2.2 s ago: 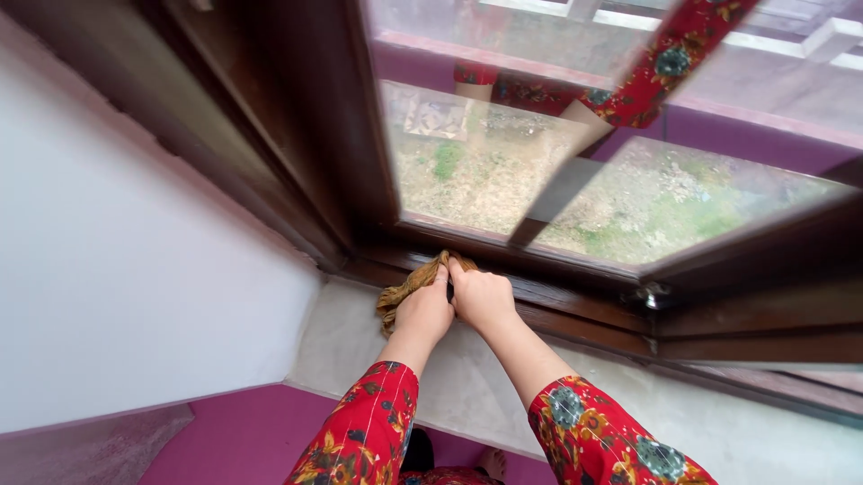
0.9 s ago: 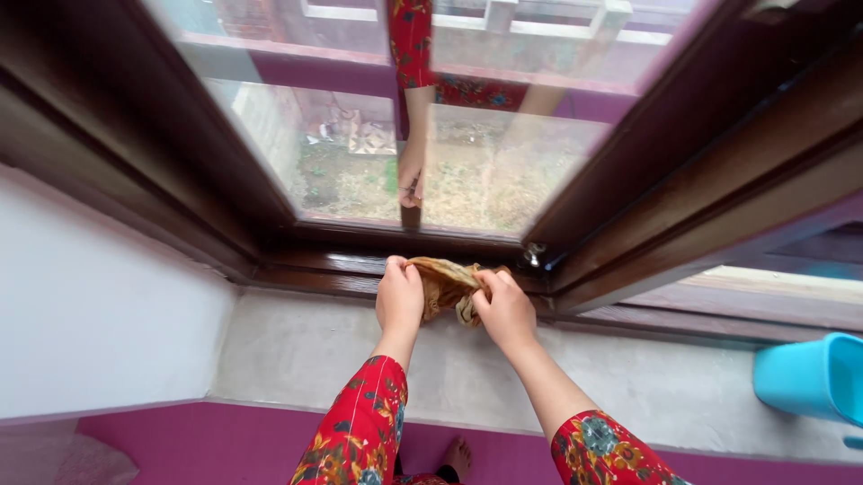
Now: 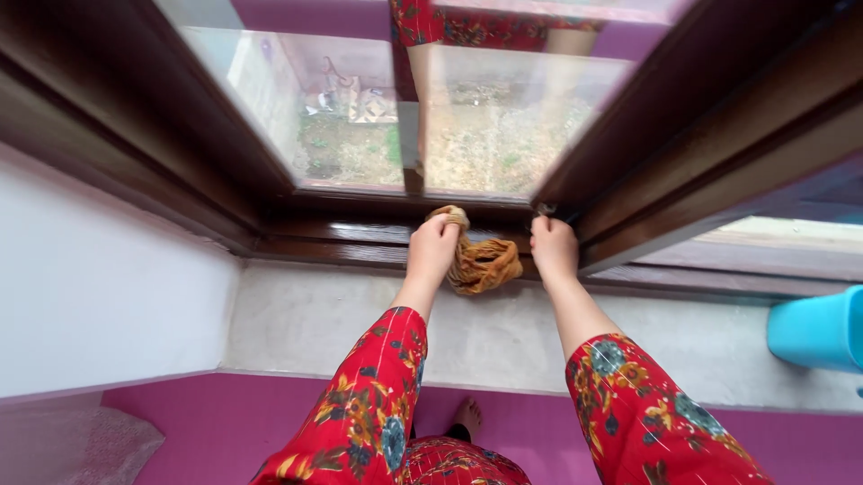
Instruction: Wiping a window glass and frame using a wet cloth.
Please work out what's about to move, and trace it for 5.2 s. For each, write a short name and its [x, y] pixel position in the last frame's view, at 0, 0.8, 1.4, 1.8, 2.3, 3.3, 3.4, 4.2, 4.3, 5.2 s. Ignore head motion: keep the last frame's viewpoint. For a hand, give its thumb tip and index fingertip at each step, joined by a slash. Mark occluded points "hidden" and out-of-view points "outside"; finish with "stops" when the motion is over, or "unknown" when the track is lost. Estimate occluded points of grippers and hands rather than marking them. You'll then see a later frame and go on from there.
mustard-yellow cloth: [475, 259] [453, 252] [454, 246] [485, 236] [473, 237] [377, 226] [354, 224] [294, 217] [300, 219] [399, 254]
left hand: [455, 218]/[454, 219] [491, 202]/[494, 195] [502, 233]/[482, 218] [510, 265]/[512, 235] [469, 252]/[476, 231] [394, 250]/[381, 238] [375, 249]/[365, 224] [313, 240]/[317, 241] [319, 239]/[321, 239] [442, 264]/[441, 263]
right hand: [544, 219]/[533, 235] [532, 224]/[527, 236] [529, 229]/[527, 240] [533, 226]/[529, 237] [535, 224]/[531, 236] [446, 214]/[441, 214] [402, 219]/[395, 214] [324, 211]/[317, 208] [329, 212]/[323, 210] [458, 233]/[449, 230]

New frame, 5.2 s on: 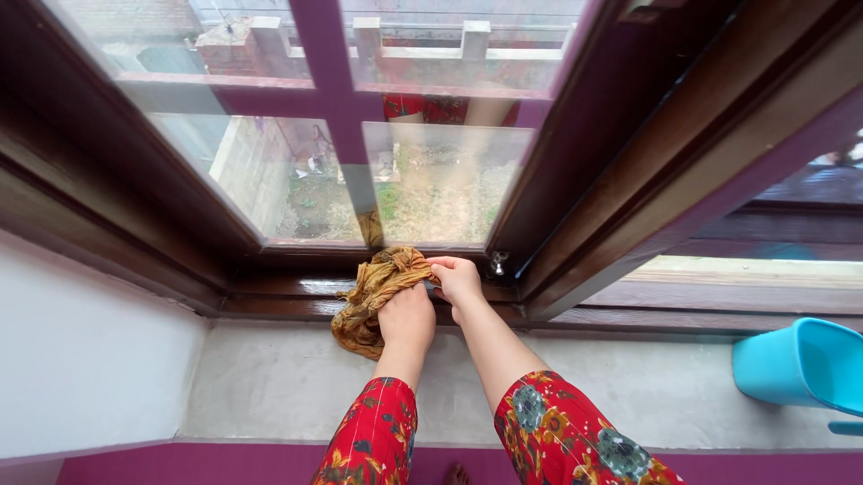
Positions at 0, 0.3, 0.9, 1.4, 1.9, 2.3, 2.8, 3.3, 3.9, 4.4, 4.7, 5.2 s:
mustard-yellow cloth: [378, 290] [402, 294] [428, 291] [410, 278] [416, 276] [313, 275] [256, 276] [255, 268] [182, 230] [143, 193] [134, 193] [150, 210]
left hand: [420, 296]/[419, 296] [447, 302]/[445, 304] [476, 302]/[475, 302] [425, 304]/[428, 301] [432, 299]/[437, 272] [328, 297]/[331, 268] [279, 292]/[280, 270] [235, 267]/[235, 278] [90, 203]/[130, 205] [204, 251]/[192, 232] [77, 215]/[110, 193] [120, 240]/[118, 244]
right hand: [433, 265]/[425, 263] [461, 272]/[454, 268] [492, 276]/[479, 278] [495, 272]/[484, 278] [448, 268]/[438, 266] [339, 271]/[327, 263] [284, 264]/[279, 260] [265, 245]/[271, 253] [222, 253]/[218, 236] [150, 150]/[114, 147] [222, 185]/[210, 189] [141, 187]/[130, 178]

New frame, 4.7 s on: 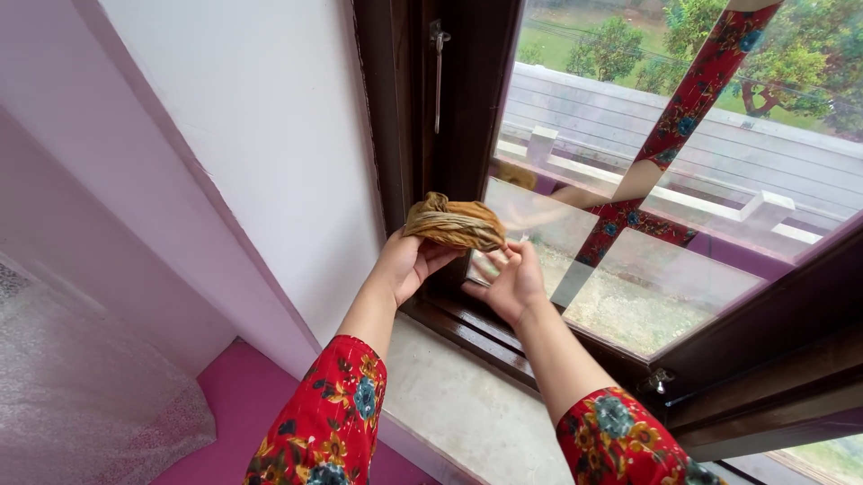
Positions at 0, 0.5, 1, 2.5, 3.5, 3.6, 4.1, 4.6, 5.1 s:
mustard-yellow cloth: [454, 225] [458, 238] [452, 93] [416, 284] [428, 259] [432, 261] [437, 265] [434, 275] [422, 263]
metal window hook: [438, 82] [438, 82] hidden [429, 93] [449, 106] [446, 118] [436, 115] [438, 127] [433, 101]
left hand: [426, 226]/[443, 220] [428, 247]/[416, 246] [434, 216]/[439, 215] [434, 129]/[423, 101] [452, 89]/[446, 121] [450, 98]/[439, 125] [442, 100]/[430, 120] [445, 110]/[437, 146] [413, 173]/[411, 196]
right hand: [507, 242]/[489, 238] [476, 229]/[465, 218] [459, 140]/[453, 103] [413, 199]/[431, 167] [414, 178]/[421, 138] [423, 174]/[428, 132] [427, 194]/[424, 157] [424, 196]/[423, 155] [414, 244]/[404, 209]

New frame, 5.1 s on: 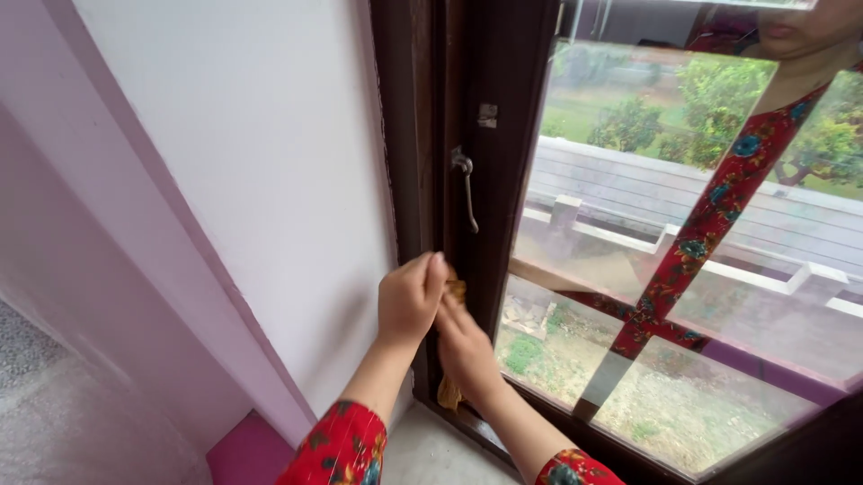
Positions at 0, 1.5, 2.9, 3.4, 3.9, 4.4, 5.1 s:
mustard-yellow cloth: [450, 344] [451, 260] [496, 290] [482, 295] [483, 311] [490, 364] [479, 377]
left hand: [447, 257]/[443, 278] [440, 283]/[447, 252] [469, 293]/[471, 273] [451, 294]/[457, 285] [473, 307]/[460, 267] [470, 343]/[462, 305] [469, 373]/[464, 350]
right hand: [444, 323]/[435, 289] [437, 287]/[447, 247] [480, 264]/[495, 224] [484, 281]/[476, 248] [479, 297]/[466, 257] [488, 340]/[468, 304] [484, 378]/[465, 343]

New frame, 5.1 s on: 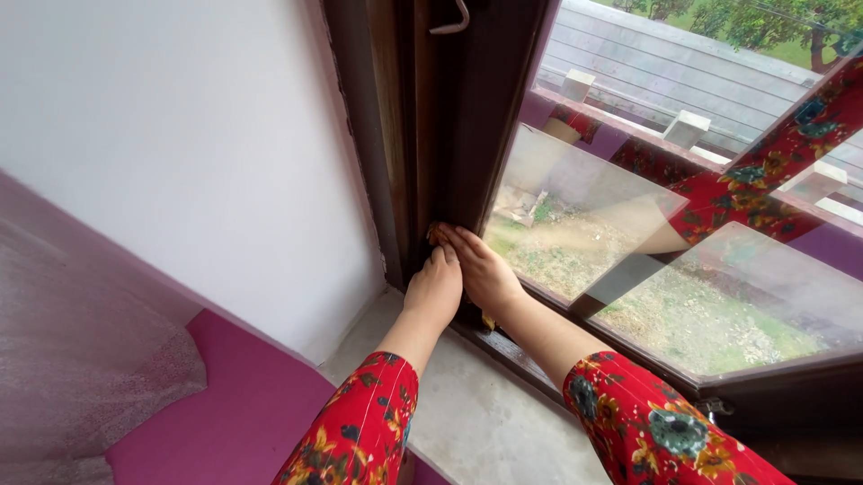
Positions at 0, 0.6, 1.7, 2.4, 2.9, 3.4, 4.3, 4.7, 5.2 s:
mustard-yellow cloth: [458, 276] [458, 277] [563, 327] [626, 391] [582, 280] [658, 250] outside [826, 172] outside
left hand: [447, 272]/[442, 246] [444, 269]/[443, 248] [524, 346]/[524, 327] [596, 381]/[579, 336] [539, 254]/[528, 229] [648, 230]/[659, 158] outside outside outside
right hand: [464, 278]/[444, 238] [460, 277]/[443, 244] [544, 361]/[529, 331] [653, 371]/[633, 348] [699, 287]/[668, 283] [606, 287]/[689, 249] [784, 193]/[791, 118] [746, 206]/[739, 153] [829, 200]/[828, 154]

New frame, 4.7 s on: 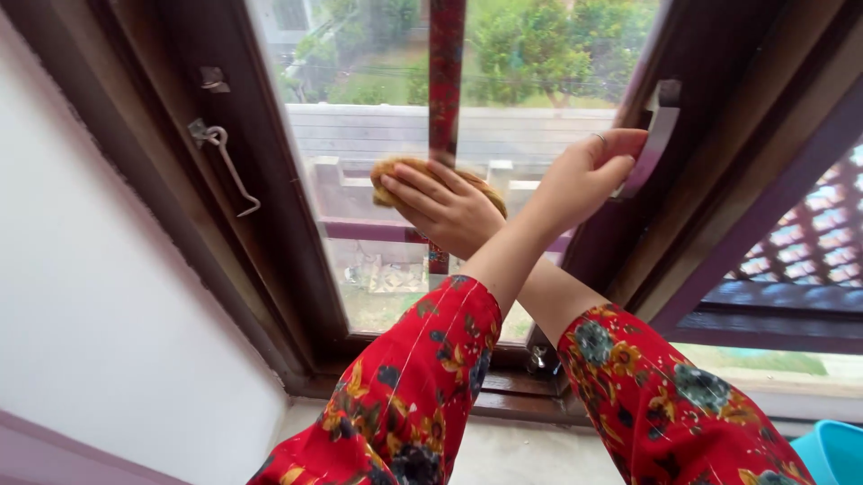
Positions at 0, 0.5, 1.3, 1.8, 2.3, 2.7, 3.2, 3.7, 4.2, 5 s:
mustard-yellow cloth: [431, 186] [448, 166] [456, 223] [564, 182] [446, 138] [429, 115] [457, 165] [567, 84] [553, 178] [585, 130]
left hand: [629, 158]/[644, 133] [624, 125]/[640, 150] [616, 136]/[637, 159] [513, 152]/[503, 135] [466, 141]/[424, 96] [429, 124]/[415, 89] [512, 176]/[533, 149] [602, 86]/[645, 28] [589, 210]/[619, 156] [591, 142]/[636, 103]
right hand: [415, 215]/[391, 193] [445, 196]/[427, 178] [457, 256]/[432, 220] [565, 195]/[557, 148] [658, 154]/[651, 116] [641, 143]/[681, 112] [646, 141]/[688, 112] [658, 134]/[648, 141] [656, 140]/[641, 157] [657, 135]/[641, 158]

